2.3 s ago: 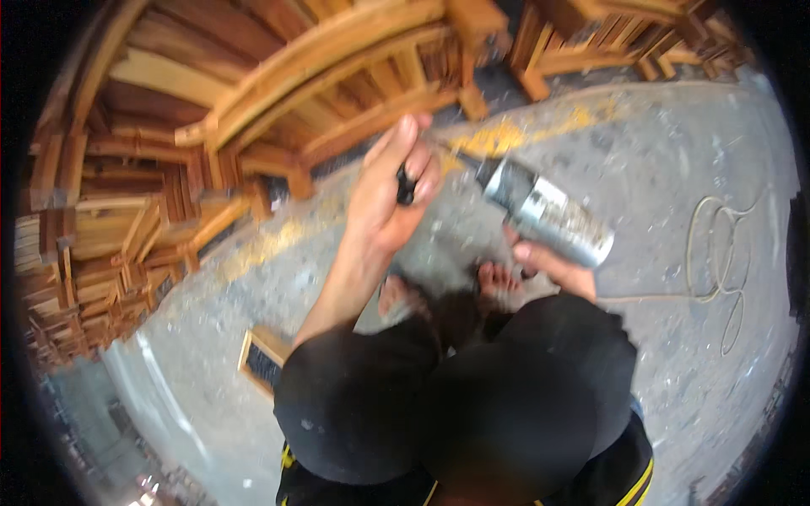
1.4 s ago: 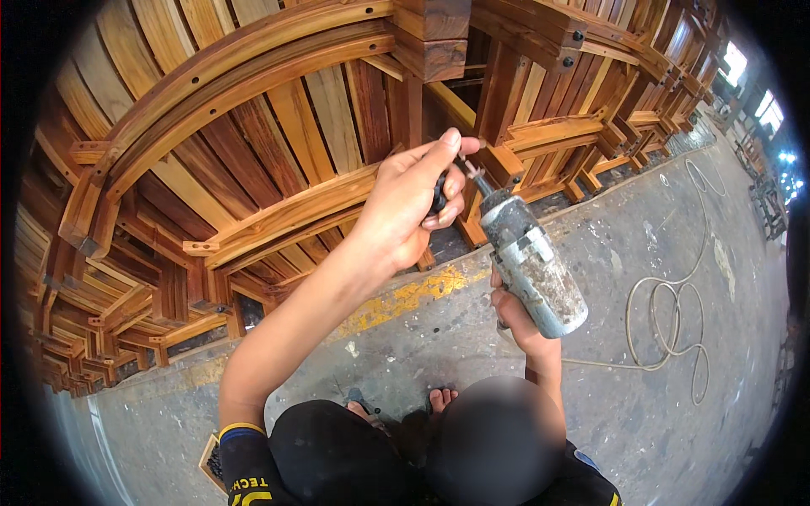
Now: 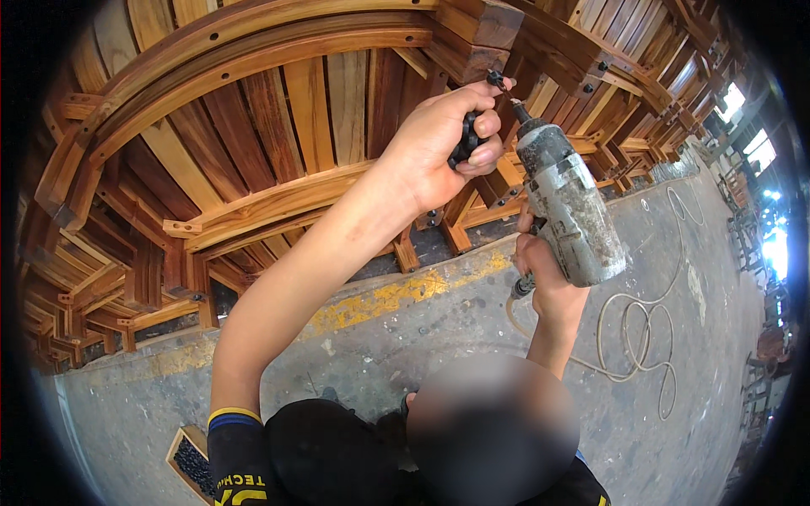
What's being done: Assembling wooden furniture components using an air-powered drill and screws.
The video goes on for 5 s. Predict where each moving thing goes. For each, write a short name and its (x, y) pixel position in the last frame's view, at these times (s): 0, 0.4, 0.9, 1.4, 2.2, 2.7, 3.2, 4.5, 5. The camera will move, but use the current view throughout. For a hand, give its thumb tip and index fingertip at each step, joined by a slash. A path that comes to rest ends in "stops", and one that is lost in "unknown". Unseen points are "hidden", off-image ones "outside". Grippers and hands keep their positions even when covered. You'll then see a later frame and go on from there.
silver air-powered drill: (567, 205) (590, 197) (605, 194) (606, 192) (602, 184) (595, 180) (599, 179) (568, 265) (487, 348)
handful of black plastic furniture feet: (466, 139) (392, 361) (392, 382) (390, 387) (384, 379) hidden hidden (375, 356) (392, 352)
left hand: (493, 101)/(510, 95) (409, 348)/(418, 356) (405, 373)/(419, 377) (402, 380)/(416, 384) (398, 357)/(399, 378) (415, 361)/(401, 362) (412, 363)/(400, 365) (384, 338)/(392, 348) (443, 331)/(425, 333)
right hand: (529, 243)/(532, 205) (547, 249)/(543, 218) (553, 253)/(555, 241) (558, 257)/(557, 218) (555, 238)/(561, 197) (550, 230)/(558, 194) (552, 229)/(560, 194) (547, 286)/(546, 245) (480, 372)/(481, 362)

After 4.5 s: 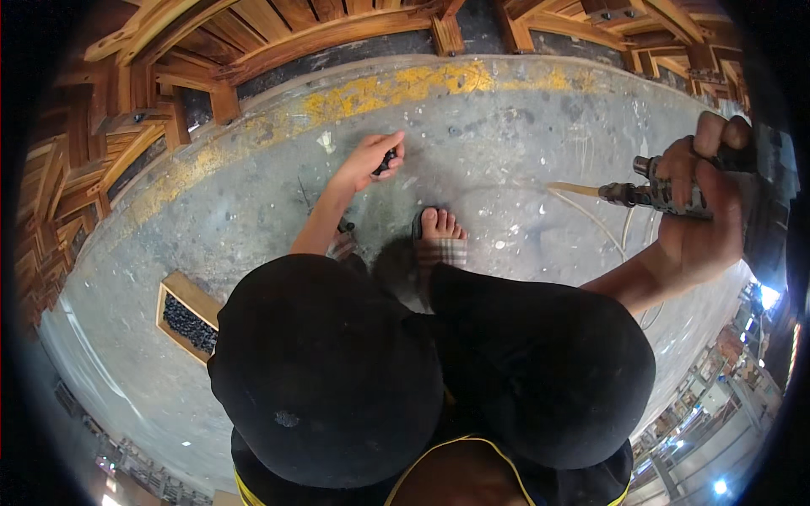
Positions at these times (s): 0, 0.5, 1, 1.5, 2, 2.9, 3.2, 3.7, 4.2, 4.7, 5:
silver air-powered drill: (734, 171) (535, 184) (475, 214) (430, 204) (420, 196) (425, 187) (425, 187) (420, 195) (415, 226) (408, 224) (406, 220)
handful of black plastic furniture feet: (385, 161) (408, 157) (429, 155) (322, 215) (316, 203) (322, 203) (322, 207) (293, 216) (291, 221) (288, 230) (293, 232)
left hand: (400, 138)/(409, 153) (473, 143)/(450, 140) (438, 142)/(433, 153) (319, 199)/(336, 202) (314, 180)/(325, 181) (323, 178)/(338, 188) (323, 183)/(333, 194) (290, 194)/(300, 202) (287, 199)/(296, 206) (286, 211)/(299, 207) (290, 214)/(303, 212)
right hand: (702, 175)/(717, 122) (519, 210)/(523, 198) (470, 234)/(478, 218) (444, 232)/(449, 206) (421, 208)/(424, 195) (349, 191)/(353, 179) (381, 191)/(385, 170) (436, 228)/(442, 195) (420, 252)/(417, 237) (415, 251)/(413, 242) (414, 249)/(412, 243)

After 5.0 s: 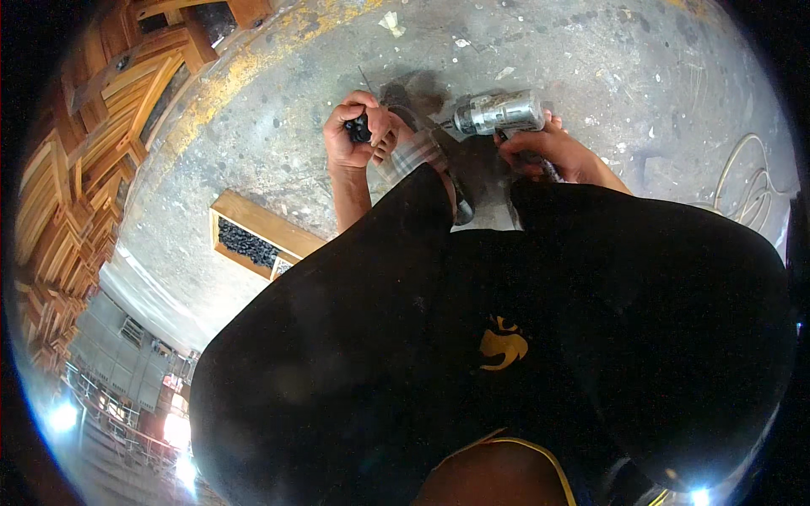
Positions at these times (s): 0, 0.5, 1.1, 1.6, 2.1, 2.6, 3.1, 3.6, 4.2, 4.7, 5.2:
silver air-powered drill: (500, 114) (498, 111) (498, 105) (496, 104) (492, 99) (493, 104) (502, 107) (500, 109) (503, 113) (510, 119) (508, 118)
handful of black plastic furniture feet: (358, 128) (352, 129) (342, 146) (344, 169) (338, 143) (343, 163) (349, 147) (340, 155) (335, 156) (333, 170) (326, 167)
left hand: (353, 107)/(369, 103) (351, 106)/(370, 95) (336, 126)/(354, 109) (335, 151)/(350, 134) (331, 122)/(347, 102) (331, 141)/(348, 123) (340, 125)/(360, 105) (330, 135)/(347, 116) (324, 136)/(341, 116) (315, 155)/(331, 138) (315, 146)/(329, 125)
right hand: (509, 149)/(506, 141) (511, 142)/(505, 138) (514, 138)/(502, 138) (512, 137)/(499, 137) (507, 132)/(498, 134) (508, 140)/(498, 138) (517, 143)/(504, 142) (518, 145)/(507, 143) (523, 148)/(508, 147) (520, 144)/(519, 136) (527, 147)/(513, 144)

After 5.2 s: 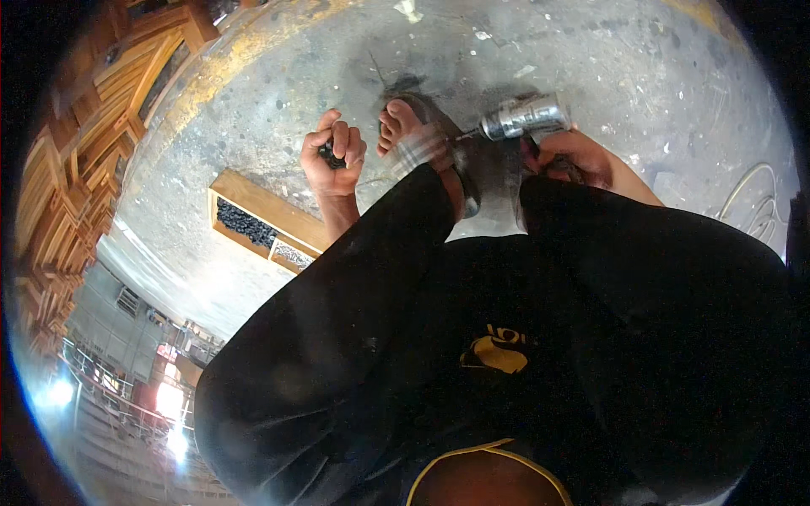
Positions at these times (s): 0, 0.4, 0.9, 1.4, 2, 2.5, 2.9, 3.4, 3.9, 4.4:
silver air-powered drill: (525, 118) (521, 114) (521, 112) (517, 105) (513, 98) (519, 108) (527, 100) (531, 97) stops
handful of black plastic furniture feet: (332, 153) (342, 150) (339, 153) (343, 145) (340, 150) (343, 150) (372, 133) (349, 119) hidden hidden
left hand: (321, 131)/(337, 110) (331, 128)/(350, 106) (327, 132)/(345, 108) (332, 123)/(352, 100) (331, 128)/(350, 103) (333, 129)/(353, 103) (368, 110)/(393, 86) (340, 79)/(356, 98) (363, 62)/(350, 79) (357, 71)/(362, 90)
right hand: (542, 151)/(528, 144) (536, 150)/(523, 146) (537, 153)/(526, 148) (531, 144)/(518, 140) (529, 141)/(515, 136) (531, 147)/(521, 142) (535, 141)/(524, 134) (541, 139)/(530, 132) (542, 135)/(525, 127) (545, 136)/(524, 126)

